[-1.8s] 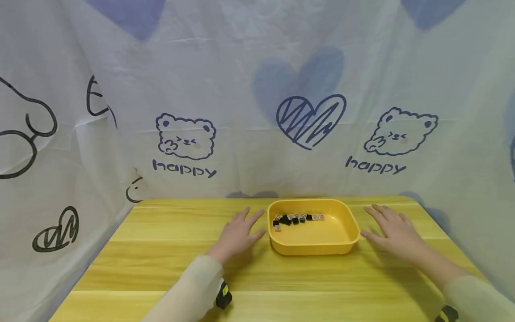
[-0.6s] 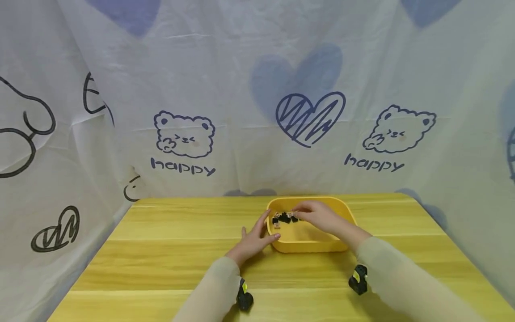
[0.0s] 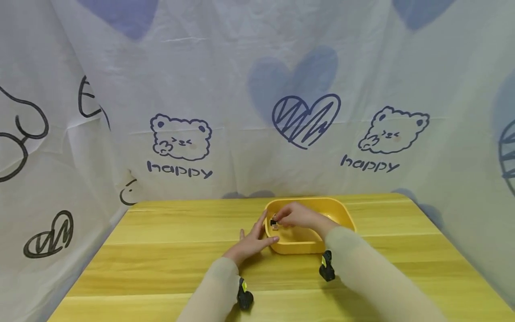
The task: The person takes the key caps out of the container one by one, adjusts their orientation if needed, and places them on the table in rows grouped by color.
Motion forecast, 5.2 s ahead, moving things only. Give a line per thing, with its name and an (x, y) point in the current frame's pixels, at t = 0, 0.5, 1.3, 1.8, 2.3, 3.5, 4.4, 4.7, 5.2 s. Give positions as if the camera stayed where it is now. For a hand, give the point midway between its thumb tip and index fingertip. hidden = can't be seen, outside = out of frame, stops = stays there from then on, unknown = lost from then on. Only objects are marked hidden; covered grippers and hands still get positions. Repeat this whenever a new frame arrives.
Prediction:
pale pink keycap: (274, 227) (275, 229) hidden hidden (292, 231) (288, 261) stops
right hand: (275, 218) (271, 224) (276, 229) (284, 226) (286, 228) (284, 258) stops

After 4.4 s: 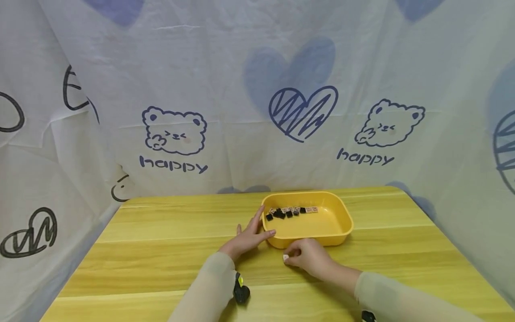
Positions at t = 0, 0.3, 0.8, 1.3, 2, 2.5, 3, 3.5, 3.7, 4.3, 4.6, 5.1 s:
pale pink keycap: (315, 210) (315, 210) (315, 210) (315, 210) (315, 210) (315, 210) (315, 210) (315, 210) (315, 211) (316, 220) stops
right hand: (280, 253) (281, 254) (282, 254) (284, 253) (297, 224) (304, 213) (308, 211) (308, 212) (308, 212) (309, 218) stops

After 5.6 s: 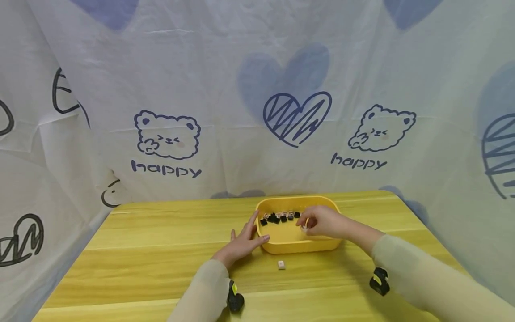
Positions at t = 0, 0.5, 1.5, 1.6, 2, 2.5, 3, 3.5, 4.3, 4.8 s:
pale pink keycap: (305, 230) (300, 236) (294, 265) stops
right hand: (298, 227) (294, 235) (290, 261) (290, 262) (287, 261) (287, 260) (287, 260) (288, 260) (299, 244) (300, 223)

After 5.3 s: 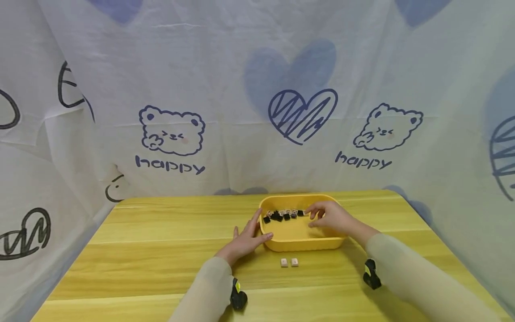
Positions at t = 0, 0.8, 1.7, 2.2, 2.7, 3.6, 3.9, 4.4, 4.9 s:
pale pink keycap: (306, 213) (305, 214) (302, 230) (302, 228) (309, 234) (305, 259) stops
right hand: (303, 216) (297, 217) (295, 228) (294, 225) (301, 232) (300, 256) stops

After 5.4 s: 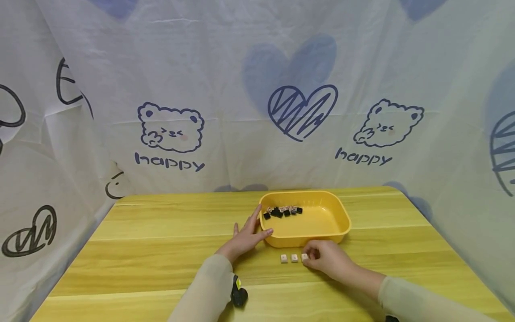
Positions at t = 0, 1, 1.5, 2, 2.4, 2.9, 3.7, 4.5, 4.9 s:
pale pink keycap: (294, 209) (294, 209) (294, 209) (294, 209) (294, 209) (296, 215) (303, 222) (320, 220) (325, 226)
right hand: (298, 253) (301, 229) (296, 214) (293, 210) (293, 212) (295, 215) (297, 222) (313, 219) (317, 225)

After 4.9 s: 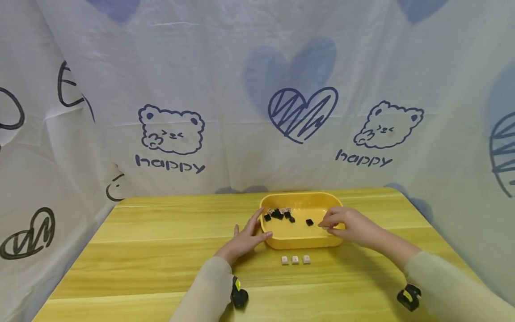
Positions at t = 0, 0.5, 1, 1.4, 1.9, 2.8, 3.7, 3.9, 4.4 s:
pale pink keycap: (325, 228) (329, 239) (323, 251) (318, 257) stops
right hand: (318, 227) (322, 236) (317, 248) (315, 253) (311, 253) (311, 254) (310, 252) (308, 249) (297, 224)

